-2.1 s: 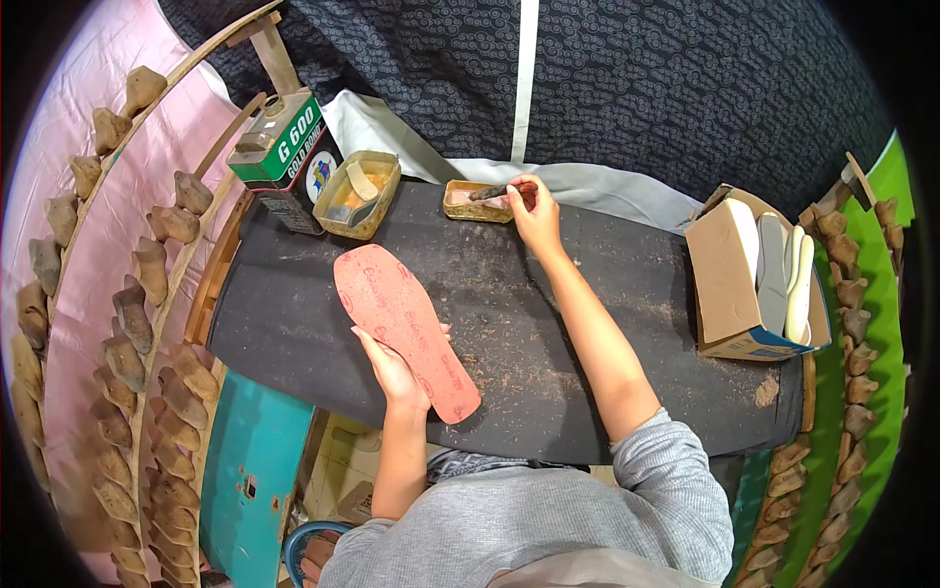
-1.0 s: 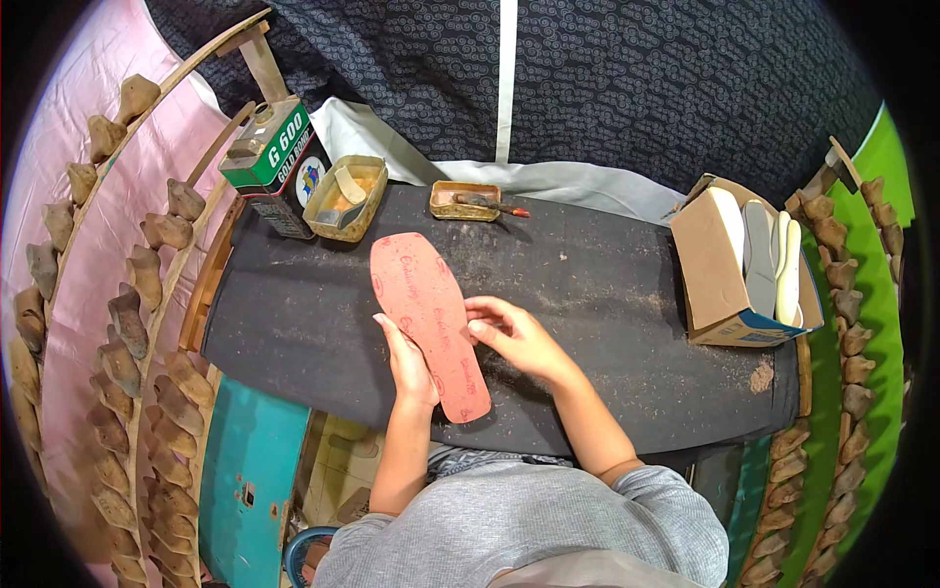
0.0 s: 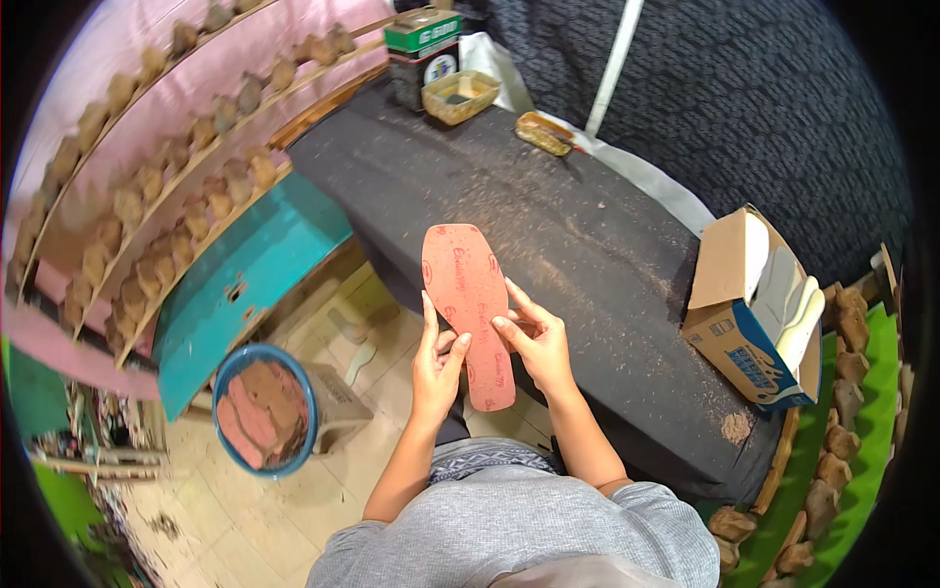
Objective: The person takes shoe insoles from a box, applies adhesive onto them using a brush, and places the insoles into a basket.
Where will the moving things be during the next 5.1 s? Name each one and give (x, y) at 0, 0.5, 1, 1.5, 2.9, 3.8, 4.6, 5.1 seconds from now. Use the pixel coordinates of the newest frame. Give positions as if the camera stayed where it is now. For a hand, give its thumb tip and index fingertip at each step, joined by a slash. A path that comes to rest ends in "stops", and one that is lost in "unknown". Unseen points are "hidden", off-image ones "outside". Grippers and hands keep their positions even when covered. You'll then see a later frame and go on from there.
pink printed insole: (470, 312) (346, 431) (229, 461) (197, 439) (235, 395) (193, 405) hidden hidden
left hand: (469, 336)/(424, 296) (361, 441)/(310, 412) (248, 464)/(215, 448) (196, 443)/(190, 442) (247, 419)/(232, 423) (236, 422)/(233, 419) (562, 429)/(562, 417) (710, 337)/(715, 324)
right hand: (495, 322)/(507, 281) (378, 420)/(374, 380) (263, 462)/(255, 427) (244, 448)/(224, 415) (267, 385)/(253, 376) (297, 431)/(296, 426) (624, 466)/(635, 469) (756, 361)/(763, 365)

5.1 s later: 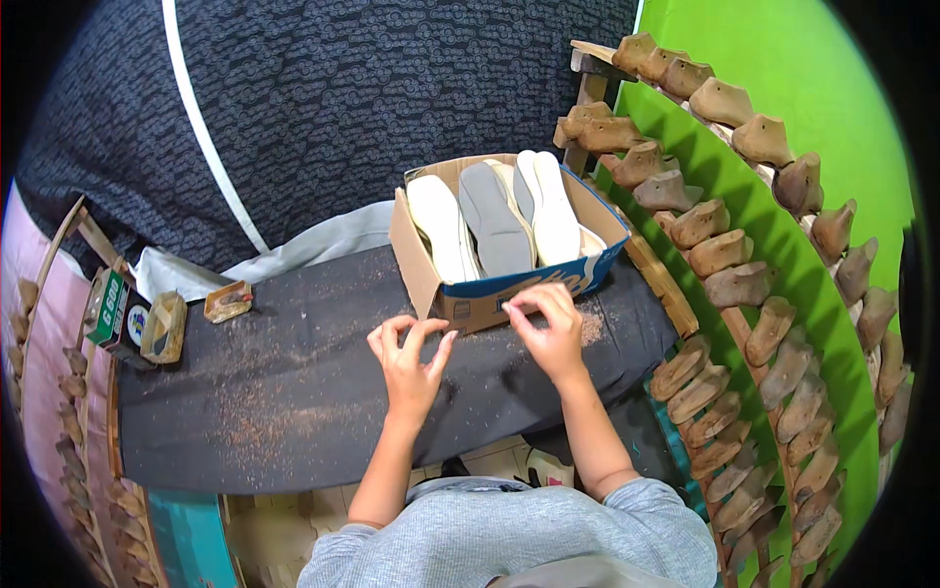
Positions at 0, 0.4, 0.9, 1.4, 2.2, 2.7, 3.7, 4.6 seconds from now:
red-handled glue brush: (235, 298) (235, 298) (235, 298) (235, 298) (235, 298) (235, 298) (228, 287) (240, 279)
brown and gray insole: (495, 223) (495, 223) (491, 217) (484, 177) (307, 352) (211, 388) (199, 397) (197, 398)
left hand: (449, 339)/(438, 329) (460, 293)/(452, 282) (469, 301)/(460, 291) (453, 322)/(450, 314) (299, 384)/(290, 373) (225, 404)/(224, 386) (214, 409)/(219, 398) (211, 411)/(217, 399)
right hand: (512, 305)/(521, 302) (509, 245)/(524, 226) (506, 260)/(527, 232) (511, 221)/(521, 206) (342, 356)/(338, 353) (260, 330)/(252, 306) (228, 275)/(232, 275) (235, 267)/(240, 263)

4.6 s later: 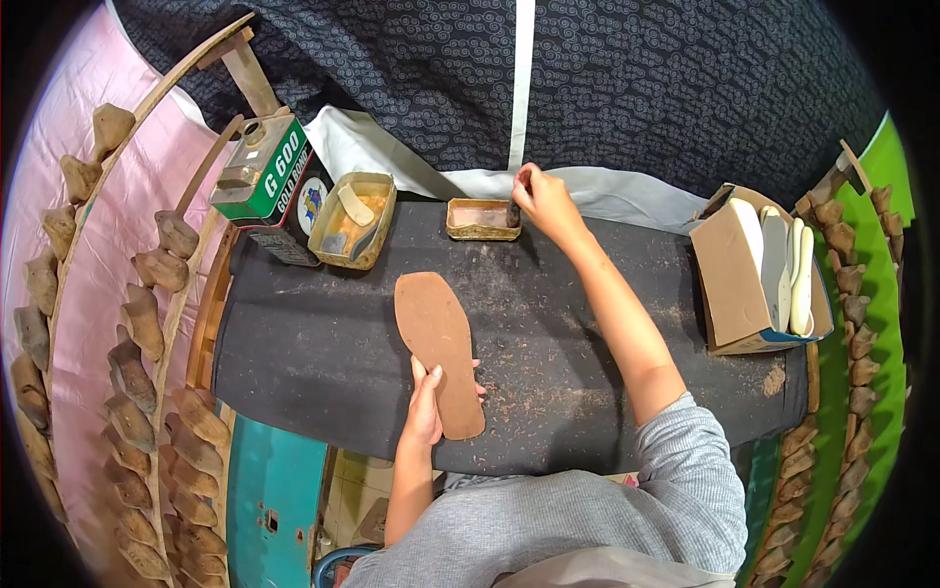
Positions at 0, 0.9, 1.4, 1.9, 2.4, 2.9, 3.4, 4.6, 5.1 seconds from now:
red-handled glue brush: (517, 201) (560, 211) (580, 275) (585, 280) (567, 298) (555, 322) (515, 359) (536, 314) (510, 334)
brown and gray insole: (441, 351) (445, 344) (472, 342) (483, 351) (478, 350) (474, 349) (472, 345) (467, 344) (461, 344)
left hand: (439, 365)/(438, 344) (433, 360)/(441, 334) (459, 366)/(467, 337) (469, 374)/(477, 345) unknown
right hand: (516, 184)/(521, 181) (598, 206)/(582, 195) (630, 277)/(612, 259) (627, 296)/(614, 273) (604, 308)/(595, 282) (549, 354)/(578, 312) (508, 374)/(523, 359) (527, 329)/(537, 320) (499, 369)/(511, 347)

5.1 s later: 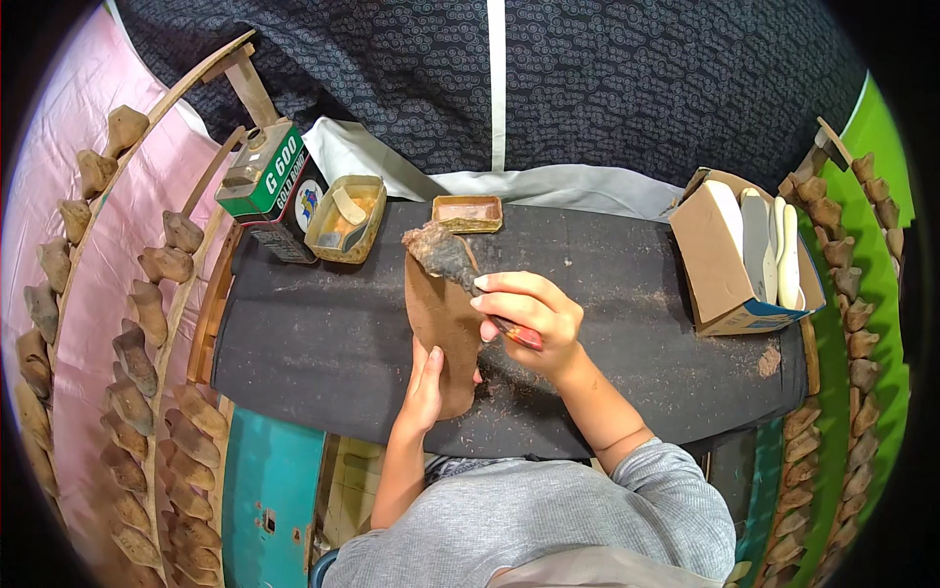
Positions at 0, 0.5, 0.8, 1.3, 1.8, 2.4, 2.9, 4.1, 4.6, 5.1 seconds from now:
red-handled glue brush: (474, 287) (478, 312) (472, 298) (467, 341) (465, 343) (457, 326) (452, 330) (456, 366) (464, 377) (473, 390)
brown and gray insole: (444, 322) (434, 321) (437, 320) (433, 318) (431, 309) (430, 304) (418, 300) (365, 294) (357, 292) (346, 295)
left hand: (435, 344)/(439, 315) (425, 339)/(433, 314) (428, 338)/(438, 312) (406, 339)/(431, 308) (391, 331)/(427, 304) (376, 331)/(415, 302) (366, 321)/(412, 287) (334, 318)/(401, 287) (327, 315)/(375, 273) (318, 320)/(360, 274)
right hand: (469, 327)/(478, 303) (475, 341)/(480, 315) (475, 333)/(477, 315) (466, 364)/(463, 345) (470, 371)/(463, 353) (463, 367)/(460, 348) (465, 373)/(460, 353) (469, 400)/(463, 380) (480, 399)/(472, 385) (483, 410)/(475, 398)

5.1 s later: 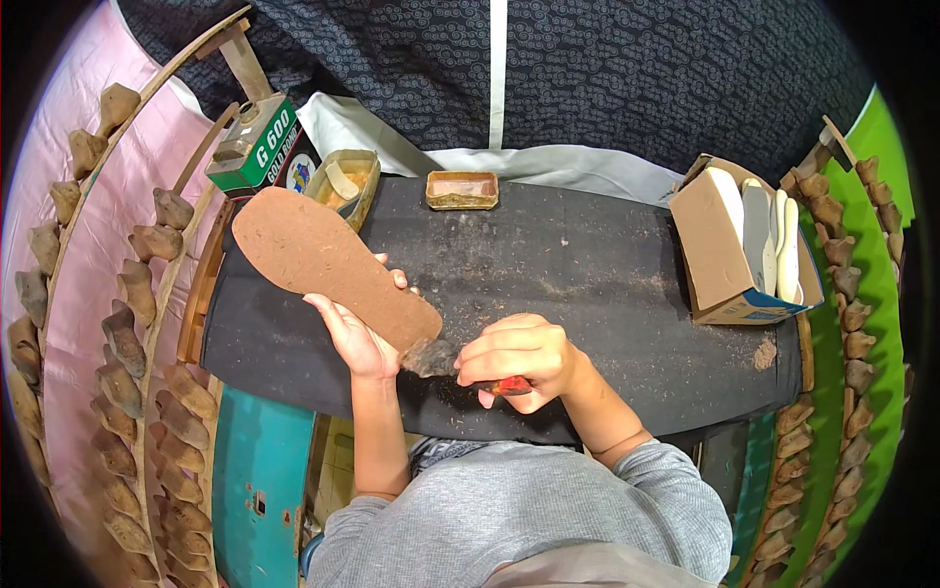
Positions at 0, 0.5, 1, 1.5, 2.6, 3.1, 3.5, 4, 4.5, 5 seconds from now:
red-handled glue brush: (464, 369) (466, 365) (485, 350) (488, 323) (495, 320) (476, 333) (478, 334) (490, 325) (513, 305) (491, 266)
brown and gray insole: (335, 269) (339, 278) (358, 269) (393, 269) (421, 280) (415, 285) (416, 288) (421, 290) (431, 295) (440, 297)
left hand: (306, 296)/(350, 248) (303, 299)/(358, 254) (325, 292)/(372, 254) (360, 292)/(420, 268) (362, 289)/(426, 264) (368, 286)/(418, 262) (365, 282)/(412, 256) (365, 283)/(424, 259) (376, 289)/(453, 282) (387, 289)/(463, 288)
right hand: (474, 391)/(466, 378) (481, 382)/(474, 371) (494, 371)/(488, 356) (496, 342)/(486, 329) (499, 342)/(497, 323) (479, 358)/(480, 337) (480, 361)/(481, 341) (498, 346)/(492, 330) (513, 325)/(520, 306) (493, 296)/(497, 277)

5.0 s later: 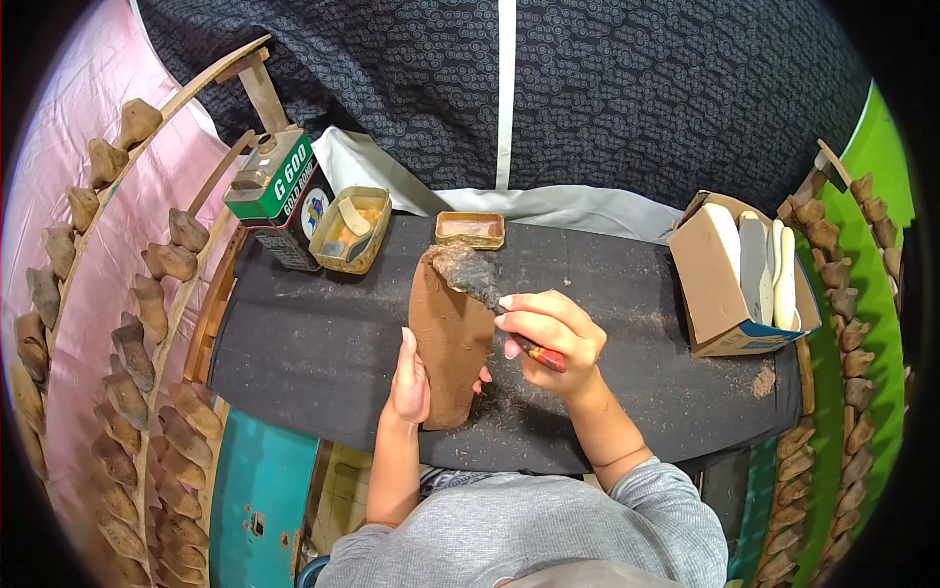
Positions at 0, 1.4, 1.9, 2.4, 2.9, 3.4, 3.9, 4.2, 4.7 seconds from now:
red-handled glue brush: (499, 307) (471, 319) (470, 369) (475, 404) (481, 341) (464, 390) (482, 305) (472, 358) (482, 357)
brown and gray insole: (449, 334) (432, 328) (391, 315) (387, 316) (440, 337) (402, 322) (440, 331) (402, 315) (358, 302)
left hand: (400, 325)/(471, 326) (381, 318)/(445, 304) (337, 314)/(395, 284) (339, 314)/(390, 284) (389, 327)/(441, 306) (359, 321)/(418, 303) (392, 325)/(452, 310) (352, 320)/(406, 293) (312, 315)/(356, 275)
right hand: (500, 334)/(504, 317) (481, 356)/(478, 342) (480, 394)/(475, 381) (496, 410)/(475, 409) (491, 361)/(478, 348) (481, 399)/(464, 390) (484, 329)/(482, 315) (477, 377)/(474, 365) (496, 373)/(489, 361)

